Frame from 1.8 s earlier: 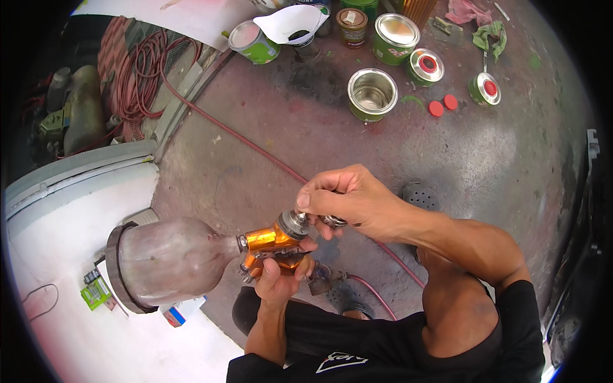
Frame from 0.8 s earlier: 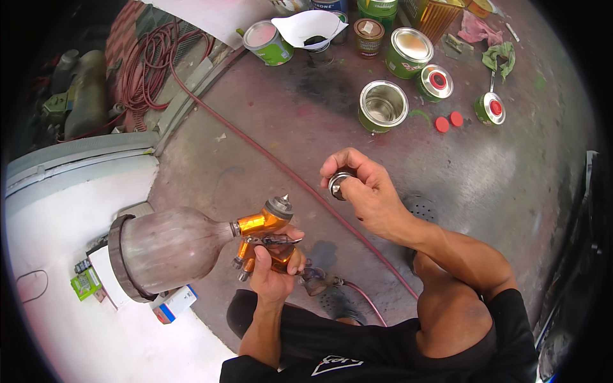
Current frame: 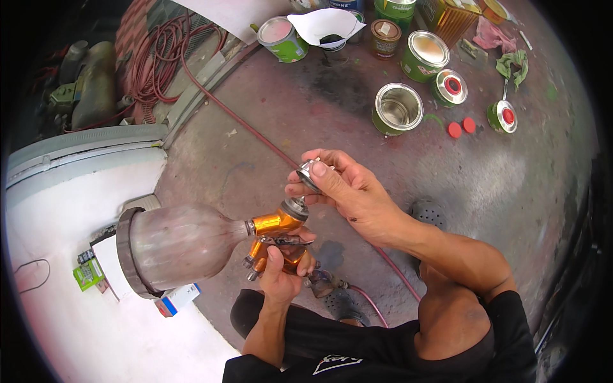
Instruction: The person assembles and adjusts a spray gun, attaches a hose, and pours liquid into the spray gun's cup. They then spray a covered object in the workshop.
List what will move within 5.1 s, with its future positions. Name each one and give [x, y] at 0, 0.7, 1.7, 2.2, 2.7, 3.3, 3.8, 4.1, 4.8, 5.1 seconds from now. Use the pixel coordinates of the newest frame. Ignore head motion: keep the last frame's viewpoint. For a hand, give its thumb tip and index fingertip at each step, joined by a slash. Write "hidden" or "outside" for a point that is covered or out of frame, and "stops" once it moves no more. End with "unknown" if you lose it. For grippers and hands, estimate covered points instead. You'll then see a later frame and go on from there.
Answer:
orange spray gun with paint cup: [246, 230] [258, 221] [270, 236] [258, 236] [264, 230] [281, 229] [280, 229] [280, 244] [293, 272] [304, 273]
silver spray gun air cap: [310, 174] [313, 208] [325, 222] [316, 224] [325, 225] [331, 221] [334, 217] [337, 216] [333, 225] [333, 225]
left hand: [259, 251]/[295, 226] [276, 248]/[308, 229] [281, 256]/[317, 246] [270, 259]/[313, 242] [283, 257]/[314, 239] [303, 257]/[326, 236] [302, 255]/[325, 233] [308, 263]/[329, 242] [332, 263]/[329, 244] [339, 257]/[329, 240]
right hand: [312, 170]/[298, 165] [330, 227]/[297, 195] [315, 247]/[306, 223] [321, 253]/[302, 212] [342, 230]/[304, 218] [332, 215]/[333, 220] [338, 221]/[332, 207] [314, 223]/[324, 227] [336, 178]/[294, 218] [317, 195]/[292, 217]

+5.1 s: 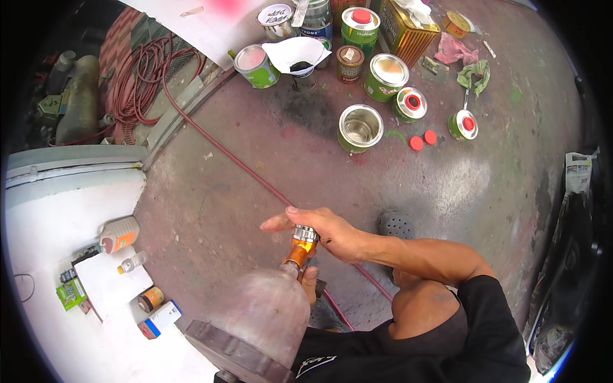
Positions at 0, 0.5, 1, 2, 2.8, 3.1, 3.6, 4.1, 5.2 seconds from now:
orange spray gun with paint cup: [283, 282] [301, 272] [172, 324] [174, 323] [170, 312] [177, 320] [179, 290] stops
silver spray gun air cap: [306, 234] [309, 212] [164, 301] [170, 299] [167, 285] [175, 290] [193, 267] [186, 272] [193, 268]
left hand: [313, 264]/[303, 251] [315, 249]/[305, 235] [186, 313]/[184, 307] [187, 313]/[193, 307] [184, 304]/[189, 294] [191, 317]/[194, 296] [195, 288]/[209, 287] [194, 286]/[205, 284] [194, 291]/[205, 282]
right hand: [289, 207]/[268, 230] [285, 212]/[290, 230] [288, 207]/[289, 211] [290, 216]/[291, 220] [179, 237]/[190, 237] [175, 289]/[169, 283] [191, 260]/[194, 268] [202, 251]/[206, 256] [198, 257]/[199, 260]

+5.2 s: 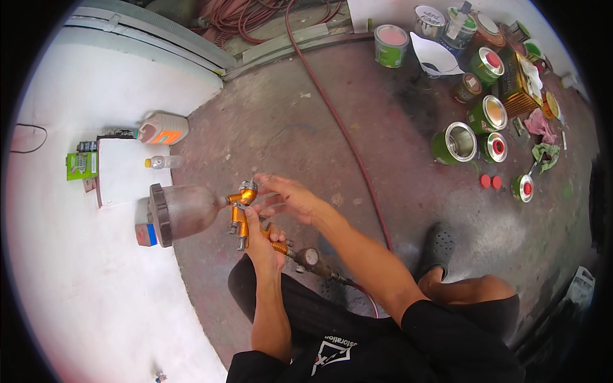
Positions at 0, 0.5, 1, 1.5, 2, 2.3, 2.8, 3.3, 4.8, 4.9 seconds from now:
orange spray gun with paint cup: [223, 205] [234, 197] [236, 194] [230, 199] [214, 213] [217, 209] [228, 201] [226, 201] stops
silver spray gun air cap: [249, 187] [261, 182] [263, 182] [256, 186] [232, 191] [234, 192] [246, 188] [245, 187] [257, 184] [256, 183]
left hand: [245, 210]/[258, 206] [257, 207]/[267, 202] [257, 205]/[269, 200] [253, 209]/[265, 204] [236, 211]/[247, 218] [242, 208]/[248, 212] [249, 203]/[257, 206] [249, 204]/[257, 211] [235, 217]/[263, 211] [235, 217]/[262, 211]
right hand: [264, 178]/[258, 183] [257, 172]/[260, 180] [253, 168]/[264, 177] [250, 168]/[264, 178] [305, 149]/[309, 154] [317, 144]/[315, 150] [328, 147]/[325, 145] [299, 156]/[296, 155] [259, 187]/[256, 180] [259, 187]/[257, 178]

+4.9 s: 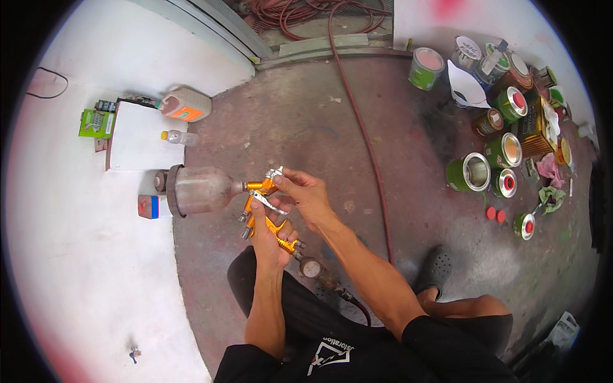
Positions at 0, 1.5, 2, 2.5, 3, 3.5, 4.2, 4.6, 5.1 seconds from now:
orange spray gun with paint cup: [241, 191] [249, 188] [234, 190] [243, 186] [328, 149] [329, 145] [309, 167] [293, 166] [292, 160]
silver spray gun air cap: [275, 175] [279, 177] [255, 177] [258, 176] [309, 164] [317, 160] [348, 160] [348, 159] [341, 156]
left hand: [249, 204]/[276, 203] [261, 198]/[280, 202] [256, 195]/[263, 202] [268, 190]/[272, 197] [325, 197]/[329, 197] [355, 206]/[364, 202] [323, 186]/[333, 184] [295, 188]/[323, 186] [293, 179]/[321, 179]
right hand: [278, 179]/[276, 171] [277, 174]/[285, 176] [336, 155]/[336, 161] [313, 189]/[306, 186] [323, 163]/[326, 179] [327, 154]/[334, 172] [347, 126]/[333, 153] [329, 140]/[331, 154] [322, 148]/[326, 160]

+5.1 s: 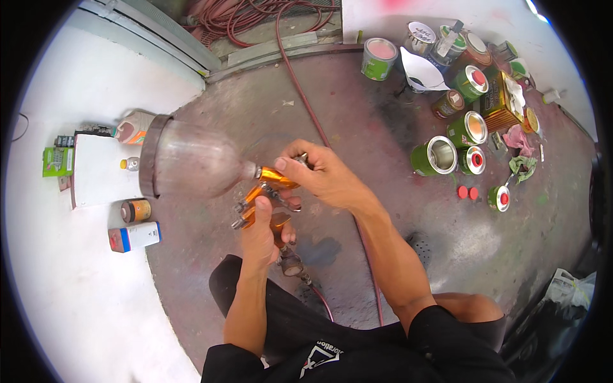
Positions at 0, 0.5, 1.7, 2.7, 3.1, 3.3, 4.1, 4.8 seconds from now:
orange spray gun with paint cup: [249, 175] [250, 167] [266, 171] [250, 175] [235, 188] [230, 194] [229, 185] [234, 167]
silver spray gun air cap: [299, 165] [300, 164] [320, 174] [339, 177] [321, 203] [314, 208] [319, 185] [325, 152]
left hand: [252, 196]/[282, 190] [250, 188]/[286, 188] [268, 191]/[298, 189] [230, 197]/[290, 203] [215, 210]/[286, 204] [210, 217]/[282, 207] [211, 212]/[279, 210] [239, 180]/[267, 177]
right hand: [277, 160]/[283, 170] [301, 169]/[295, 155] [311, 153]/[326, 182] [307, 189]/[293, 174] [292, 224]/[279, 210] [287, 232]/[274, 219] [329, 182]/[309, 169] [337, 143]/[326, 132]

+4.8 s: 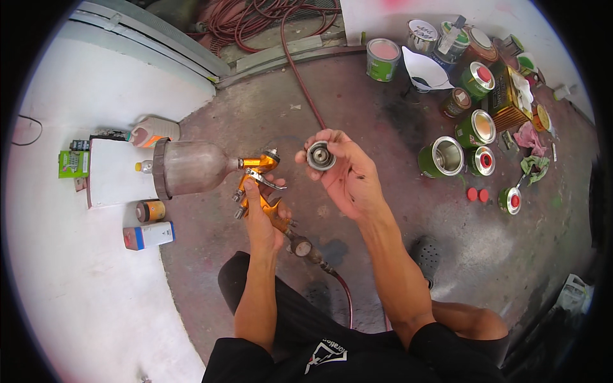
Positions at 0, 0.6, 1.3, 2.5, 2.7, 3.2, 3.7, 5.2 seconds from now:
orange spray gun with paint cup: [238, 170] [241, 171] [242, 171] [252, 167] [256, 166] [269, 168] [272, 171] [275, 191]
silver spray gun air cap: [321, 155] [342, 153] [317, 140] [328, 143] [312, 153] [310, 164] [317, 173] [322, 185]
left hand: [242, 183]/[270, 179] [247, 182]/[272, 180] [248, 182]/[275, 181] [252, 181]/[285, 176] [253, 180]/[289, 178] [262, 181]/[301, 186] [271, 186]/[302, 191] [303, 213]/[305, 203]
right hand: [332, 146]/[322, 135] [339, 150]/[330, 136] [300, 155]/[312, 119] [325, 146]/[320, 129] [311, 165]/[305, 136] [316, 176]/[301, 150] [306, 157]/[323, 173] [311, 173]/[325, 198]

